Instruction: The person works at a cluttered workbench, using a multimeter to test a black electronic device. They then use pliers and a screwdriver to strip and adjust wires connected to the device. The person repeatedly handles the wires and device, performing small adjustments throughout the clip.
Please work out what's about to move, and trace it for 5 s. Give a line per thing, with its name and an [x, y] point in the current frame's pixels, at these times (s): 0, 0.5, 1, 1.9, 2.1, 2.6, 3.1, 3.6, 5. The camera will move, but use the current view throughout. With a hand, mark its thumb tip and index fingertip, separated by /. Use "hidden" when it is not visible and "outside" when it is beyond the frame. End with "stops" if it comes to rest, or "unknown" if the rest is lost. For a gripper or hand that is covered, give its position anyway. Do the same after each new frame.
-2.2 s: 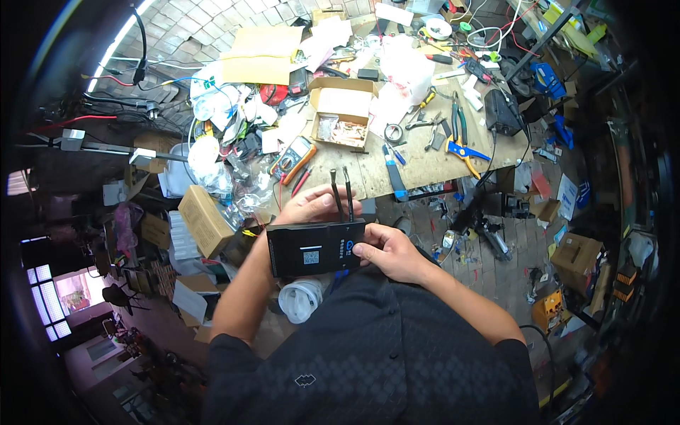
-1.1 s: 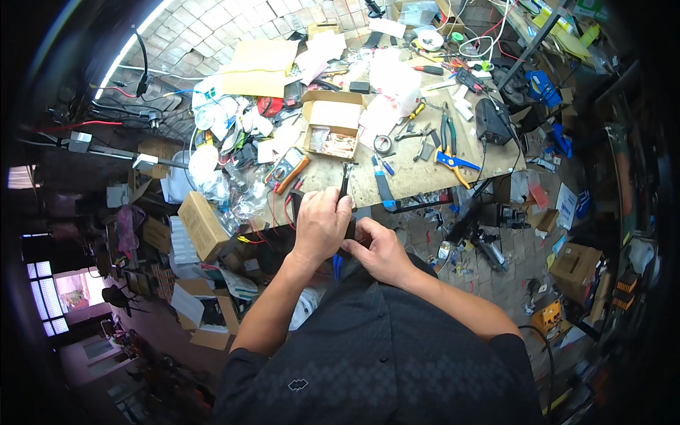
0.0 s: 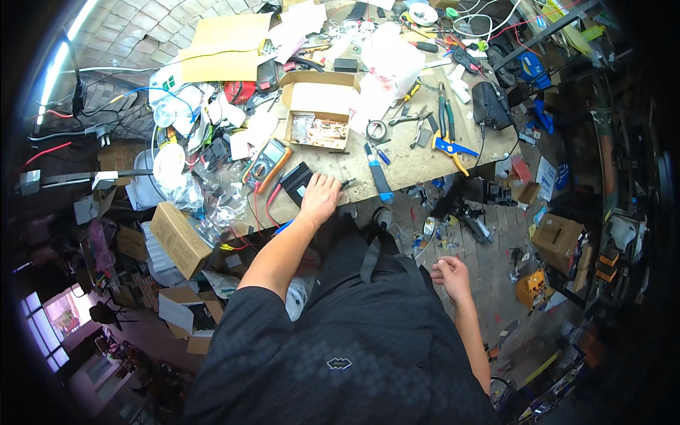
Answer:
left hand: [341, 194]/[336, 186] [336, 206]/[332, 192] [314, 246]/[310, 245] [466, 255]/[465, 247] [513, 300]/[520, 295] [532, 327]/[527, 317] [527, 279]/[527, 275] [538, 315]/[535, 310] [545, 352]/[544, 348]
right hand: [440, 261]/[437, 260] [443, 285]/[439, 288] [438, 298]/[441, 298] [467, 342]/[462, 338] [490, 347]/[482, 336] [527, 367]/[528, 357] [400, 346]/[396, 346] [487, 386]/[485, 383] [500, 400]/[498, 399]

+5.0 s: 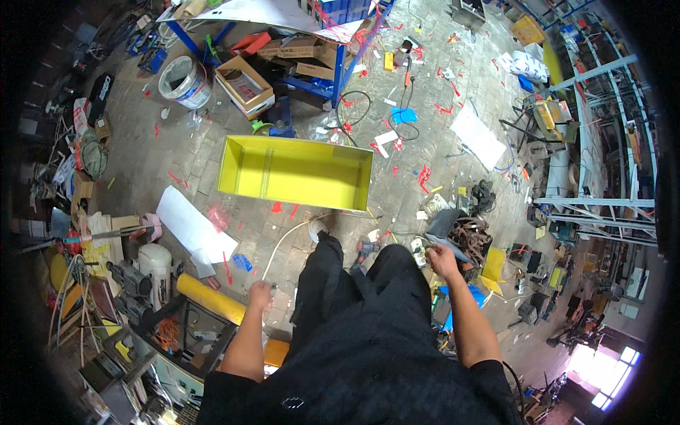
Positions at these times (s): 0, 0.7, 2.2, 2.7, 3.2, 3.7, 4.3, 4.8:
long thick black cable: [340, 115] [340, 115] [384, 127] [225, 295] outside outside outside outside
left hand: [269, 282]/[268, 283] [339, 344]/[344, 348] [311, 302]/[312, 301] [305, 386]/[304, 381] outside outside outside unknown
right hand: [429, 249]/[426, 248] [377, 159]/[377, 160] [422, 125]/[424, 126] [216, 365]/[220, 363] outside outside outside outside

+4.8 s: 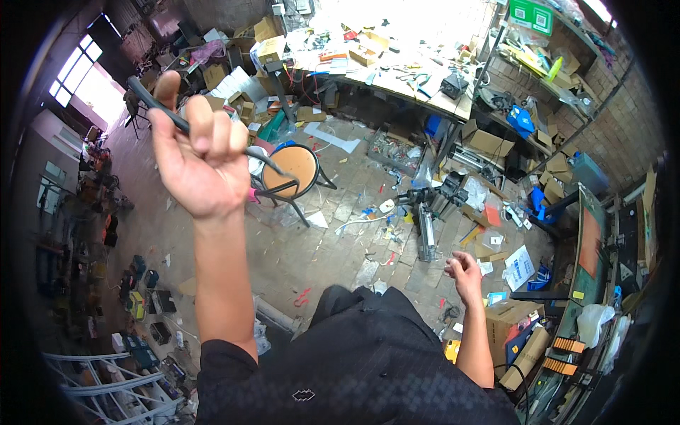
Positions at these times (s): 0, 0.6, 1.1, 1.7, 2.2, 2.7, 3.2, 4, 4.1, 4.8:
long thick black cable: [260, 158] [278, 38] [310, 9] [354, 58] [363, 85] [360, 87] [365, 82] stops
left hand: [151, 117]/[170, 71] outside outside [351, 59]/[356, 62] [360, 85]/[362, 86] stops
right hand: [454, 262]/[454, 255] [450, 251]/[450, 253] [425, 227]/[424, 230] [406, 149]/[404, 152] [354, 157]/[355, 161] [307, 181]/[307, 186] [359, 152]/[361, 155] [378, 88]/[385, 88] [376, 89]/[383, 90] [359, 100]/[366, 88]

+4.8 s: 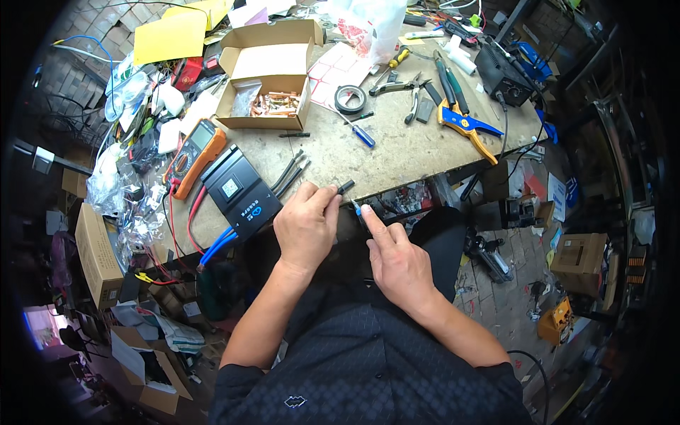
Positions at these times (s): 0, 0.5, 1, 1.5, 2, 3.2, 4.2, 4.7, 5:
long thick black cable: [344, 188] [344, 188] [345, 187] [344, 186] [344, 187] [344, 187] [327, 188] [326, 185] [334, 180]
blue and black utility knife: [360, 212] [359, 211] [360, 210] [360, 212] [360, 212] [359, 213] [352, 201] [349, 194] [347, 192]
left hand: [337, 198]/[335, 191] [337, 199]/[336, 189] [336, 198]/[336, 192] [335, 196]/[334, 191] [336, 196]/[335, 191] [335, 197]/[335, 189] [310, 203]/[308, 200] [311, 196]/[306, 193] [322, 191]/[313, 189]
right hand: [373, 247]/[368, 208] [373, 247]/[369, 208] [375, 247]/[367, 208] [378, 250]/[368, 210] [377, 252]/[369, 210] [379, 255]/[367, 209] [373, 234]/[359, 191] [370, 230]/[357, 188] [368, 231]/[355, 187]

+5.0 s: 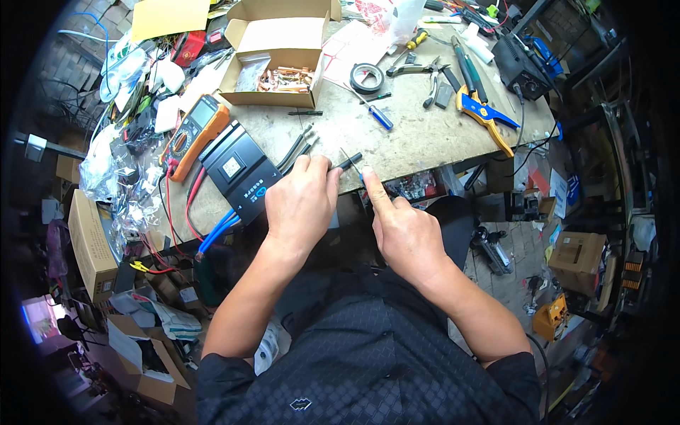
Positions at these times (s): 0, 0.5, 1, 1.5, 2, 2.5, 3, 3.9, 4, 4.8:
long thick black cable: [348, 163] [351, 167] [351, 173] [354, 176] [356, 178] [358, 173] [364, 174] stops
blue and black utility knife: [361, 176] [369, 185] [374, 192] [380, 200] [385, 204] [383, 201] [391, 204] [382, 195] stops
left hand: [335, 174]/[325, 171] [343, 177]/[330, 177] [346, 182]/[334, 177] [349, 186]/[340, 176] [353, 190]/[348, 181] [352, 186]/[348, 177] [357, 189]/[354, 183] stops
right hand: [382, 219]/[371, 171] [388, 225]/[377, 177] [392, 232]/[382, 186] [397, 236]/[389, 192] [403, 238]/[395, 195] [402, 234]/[392, 191] [408, 234]/[398, 192] [398, 225]/[391, 182] [399, 226]/[392, 183] [394, 232]/[391, 190]

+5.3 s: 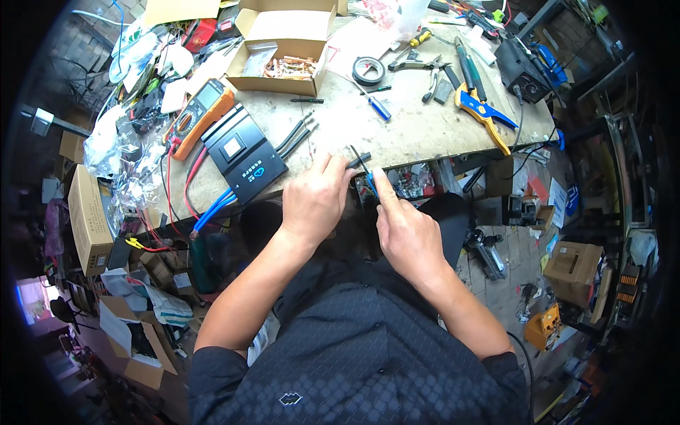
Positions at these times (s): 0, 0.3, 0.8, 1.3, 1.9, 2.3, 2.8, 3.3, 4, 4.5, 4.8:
long thick black cable: [357, 161] [359, 163] [346, 177] [347, 162] [348, 160] [348, 156] [349, 154] [346, 153] [325, 149] [345, 193] [335, 287]
blue and black utility knife: [370, 178] [374, 187] [376, 189] [365, 179] [370, 183] [367, 178] [365, 178] [364, 176] [422, 146] [426, 130] [426, 130]
left hand: [350, 171]/[344, 168] [351, 170]/[342, 170] [346, 183]/[335, 179] [334, 169]/[324, 175] [340, 168]/[331, 171] [341, 166]/[330, 170] [339, 161]/[328, 168] [340, 160]/[332, 161] [320, 159]/[313, 159] [335, 199]/[330, 194] [329, 292]/[329, 279]
right hand: [382, 214]/[381, 170] [384, 219]/[385, 176] [389, 224]/[385, 181] [381, 213]/[373, 170] [387, 219]/[380, 177] [386, 213]/[374, 170] [381, 211]/[373, 168] [374, 206]/[373, 165] [421, 170]/[423, 154] [367, 205]/[374, 174] [346, 299]/[372, 287]

